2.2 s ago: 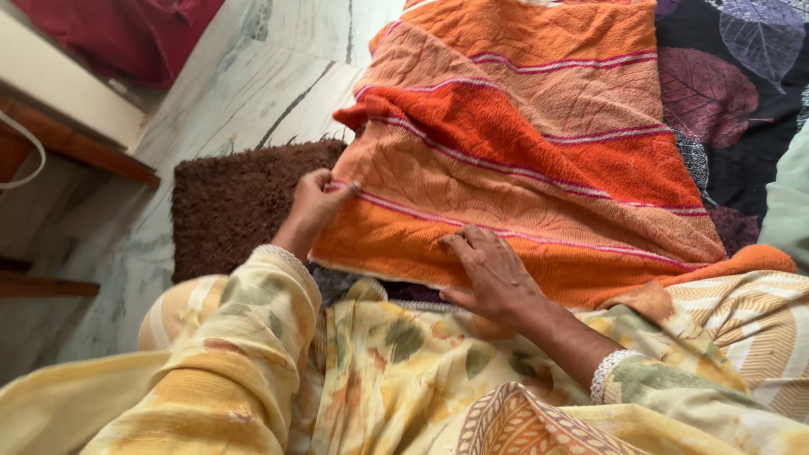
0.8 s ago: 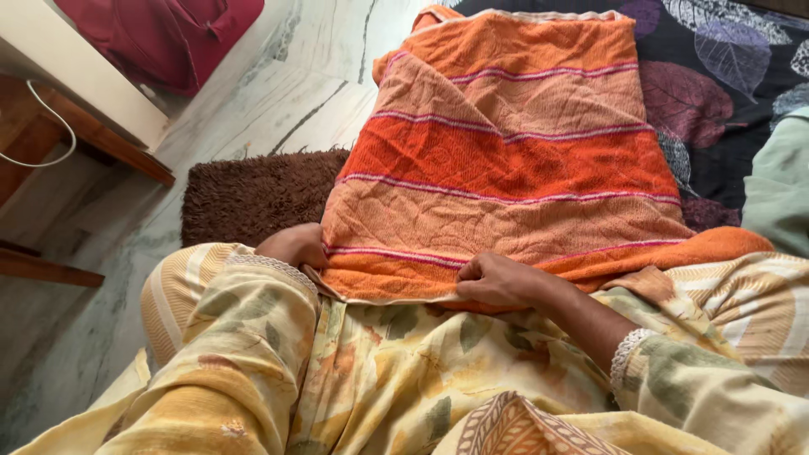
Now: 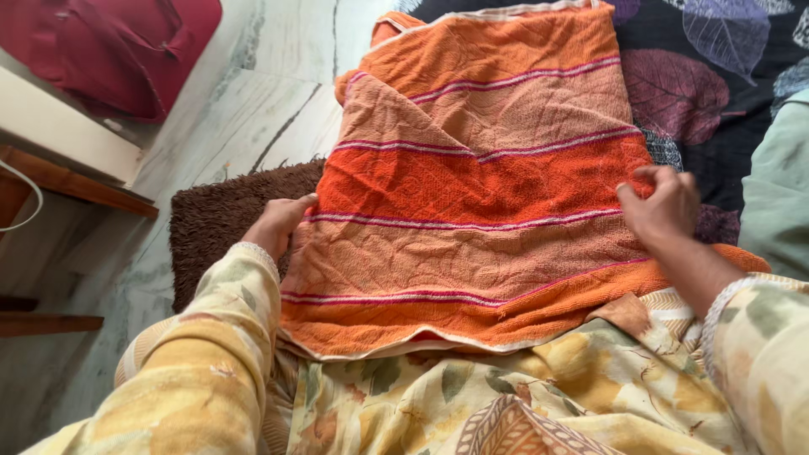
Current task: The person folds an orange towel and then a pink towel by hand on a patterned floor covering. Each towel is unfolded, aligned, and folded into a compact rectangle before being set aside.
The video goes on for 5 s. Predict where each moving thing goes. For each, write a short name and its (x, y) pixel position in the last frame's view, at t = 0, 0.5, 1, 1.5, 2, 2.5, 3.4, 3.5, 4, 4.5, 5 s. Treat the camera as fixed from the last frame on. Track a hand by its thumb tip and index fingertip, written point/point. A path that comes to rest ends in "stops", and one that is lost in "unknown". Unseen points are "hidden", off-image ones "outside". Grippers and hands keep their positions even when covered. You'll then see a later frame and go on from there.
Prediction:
orange striped towel: (478, 185) (493, 196) (508, 213) (510, 222) (518, 225) (518, 219) (519, 212) (518, 215) (518, 211) (538, 223) (525, 209)
left hand: (314, 196)/(317, 218) (316, 184)/(311, 196) (308, 222)/(302, 230) (329, 221)/(314, 221) (350, 197)/(336, 199) (341, 205)/(331, 208) (340, 103)/(341, 102) (337, 110)/(337, 108) (325, 107)/(325, 106) (365, 94)/(365, 92) (329, 85)/(332, 81)
right hand: (625, 192)/(642, 180) (657, 173)/(674, 178) (712, 239)/(728, 244) (703, 214)/(724, 195) (717, 211)/(740, 220) (704, 170)/(729, 154) (683, 135)/(707, 141) (674, 136)/(701, 143) unknown

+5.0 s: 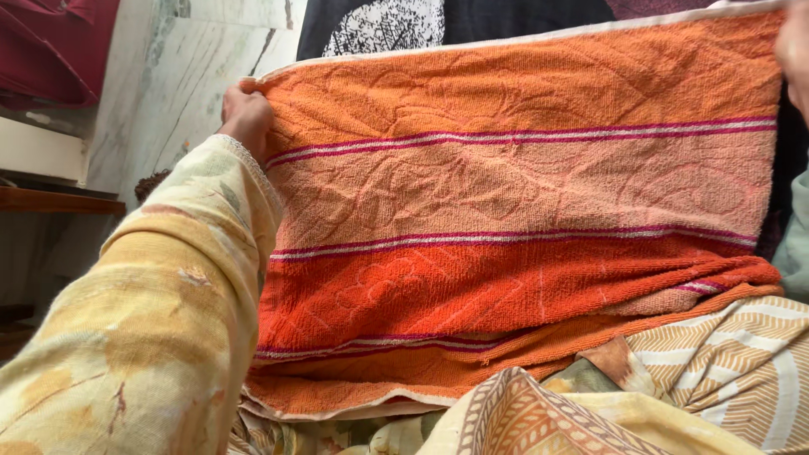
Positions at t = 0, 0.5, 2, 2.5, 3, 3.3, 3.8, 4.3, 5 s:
orange striped towel: (516, 221) (518, 221) (516, 210) (518, 226) (514, 240) (506, 239) (508, 231) (510, 214) (524, 199)
left hand: (260, 96)/(263, 87) (292, 99)/(291, 112) (297, 180)/(280, 198) (294, 273)/(293, 278) (304, 315)/(295, 320) (299, 337)/(303, 322) (243, 263)/(243, 251) (242, 236)/(246, 228) (302, 277)/(266, 264)
right hand: (723, 50)/(765, 42) (711, 41)/(756, 26) (731, 141)/(756, 148) (707, 206)/(710, 223) (704, 233)/(697, 259) (725, 217)/(719, 219) (806, 175)/(795, 179) (804, 152)/(793, 156) (700, 220)/(719, 232)

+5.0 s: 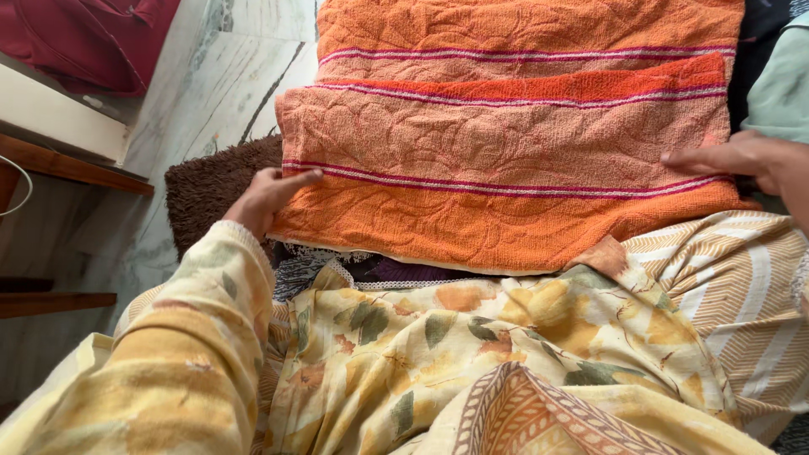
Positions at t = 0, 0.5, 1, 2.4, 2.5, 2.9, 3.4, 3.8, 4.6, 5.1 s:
orange striped towel: (516, 129) (508, 135) (507, 120) (505, 108) (506, 106) (516, 101) (517, 139) (509, 129) (508, 84) (519, 93)
left hand: (320, 177)/(286, 181) (305, 209)/(283, 191) (264, 174)/(267, 170) (259, 187)/(260, 183) (254, 176)/(257, 178) (220, 115)/(216, 117) (266, 194)/(279, 196) (238, 101)/(245, 101) outside (418, 138)/(391, 94)
right hand: (669, 165)/(688, 183) (674, 191)/(682, 202) (727, 132)/(738, 133) (757, 118)/(755, 99) (761, 108)/(758, 94) (797, 75)/(786, 72) (777, 111)/(767, 112) (790, 77)/(781, 80) (752, 18)/(750, 26) (726, 131)/(707, 113)

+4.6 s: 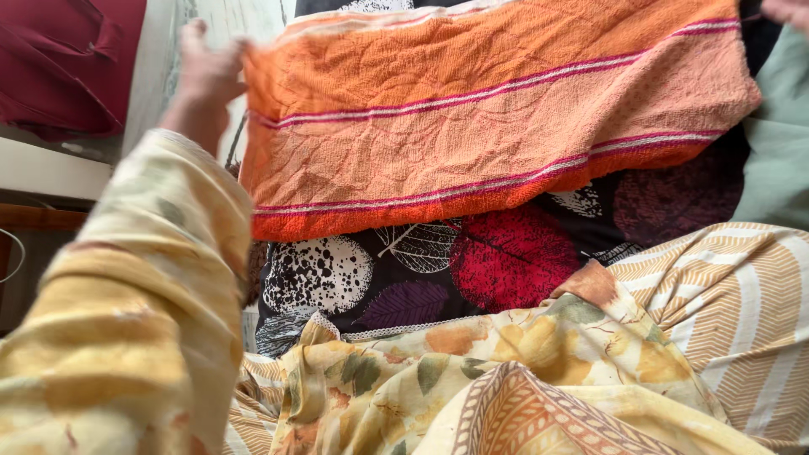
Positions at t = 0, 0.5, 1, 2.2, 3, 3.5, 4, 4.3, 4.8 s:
orange striped towel: (487, 111) (499, 123) (485, 128) (497, 120) (501, 122) (531, 146) (461, 173) (433, 167) (425, 160)
left hand: (248, 42)/(211, 23) (396, 188)/(362, 144) (408, 235)/(387, 175) (390, 242)/(383, 185) (335, 240)/(337, 198) (387, 280)/(384, 256) (383, 186)/(413, 193) (405, 184)/(403, 199) (423, 197)/(407, 192)
right hand: (747, 9)/(746, 15) (724, 139)/(702, 119) (716, 109)/(709, 94) (711, 128)/(711, 128) (691, 155)/(726, 154) (802, 89)/outside (517, 145)/(525, 133) (429, 252)/(423, 231) (498, 221)/(519, 162)

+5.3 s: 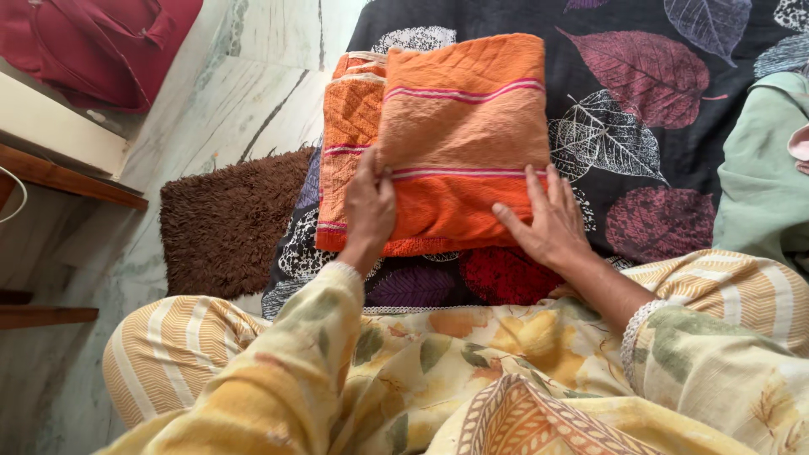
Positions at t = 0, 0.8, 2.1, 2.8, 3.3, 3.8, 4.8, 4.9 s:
orange striped towel: (437, 147) (427, 149) (481, 178) (427, 190) (403, 190) (431, 182) (433, 190) (435, 189)
left hand: (383, 170)/(389, 155) (366, 102)/(354, 91) (467, 271)/(473, 229) (399, 174)/(368, 170) (368, 165)/(345, 144) (415, 136)/(399, 96) (450, 104)/(428, 82) (446, 91)/(430, 77)
right hand: (494, 209)/(529, 163) (472, 229)/(488, 190) (571, 215)/(582, 195) (406, 308)/(397, 241) (409, 252)/(422, 199) (399, 276)/(418, 179) (400, 280)/(413, 186) (400, 279)/(412, 187)

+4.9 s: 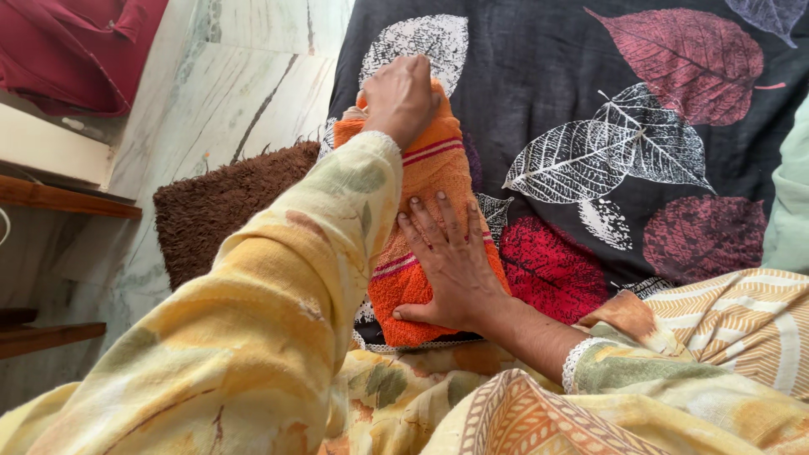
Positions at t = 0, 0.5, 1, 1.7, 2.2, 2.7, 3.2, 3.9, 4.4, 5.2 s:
orange striped towel: (430, 209) (417, 201) (409, 205) (405, 212) (394, 204) (410, 211) (408, 213) (451, 200) (461, 189) outside
left hand: (437, 93)/(418, 78) (430, 49)/(398, 54) (341, 114)/(342, 124) (323, 102)/(300, 80) (428, 225)/(398, 164) (402, 242)/(355, 232) (406, 252)/(404, 259) (396, 205)/(411, 208) (395, 147)/(401, 157) outside
right hand: (398, 313)/(404, 215) (395, 313)/(402, 215) (396, 313)/(404, 218) (406, 331)/(408, 260) (409, 375)/(413, 299) (453, 314)/(471, 272) (476, 285)/(490, 267) (525, 252)/(523, 239) (552, 237)/(554, 222) (730, 3)/outside

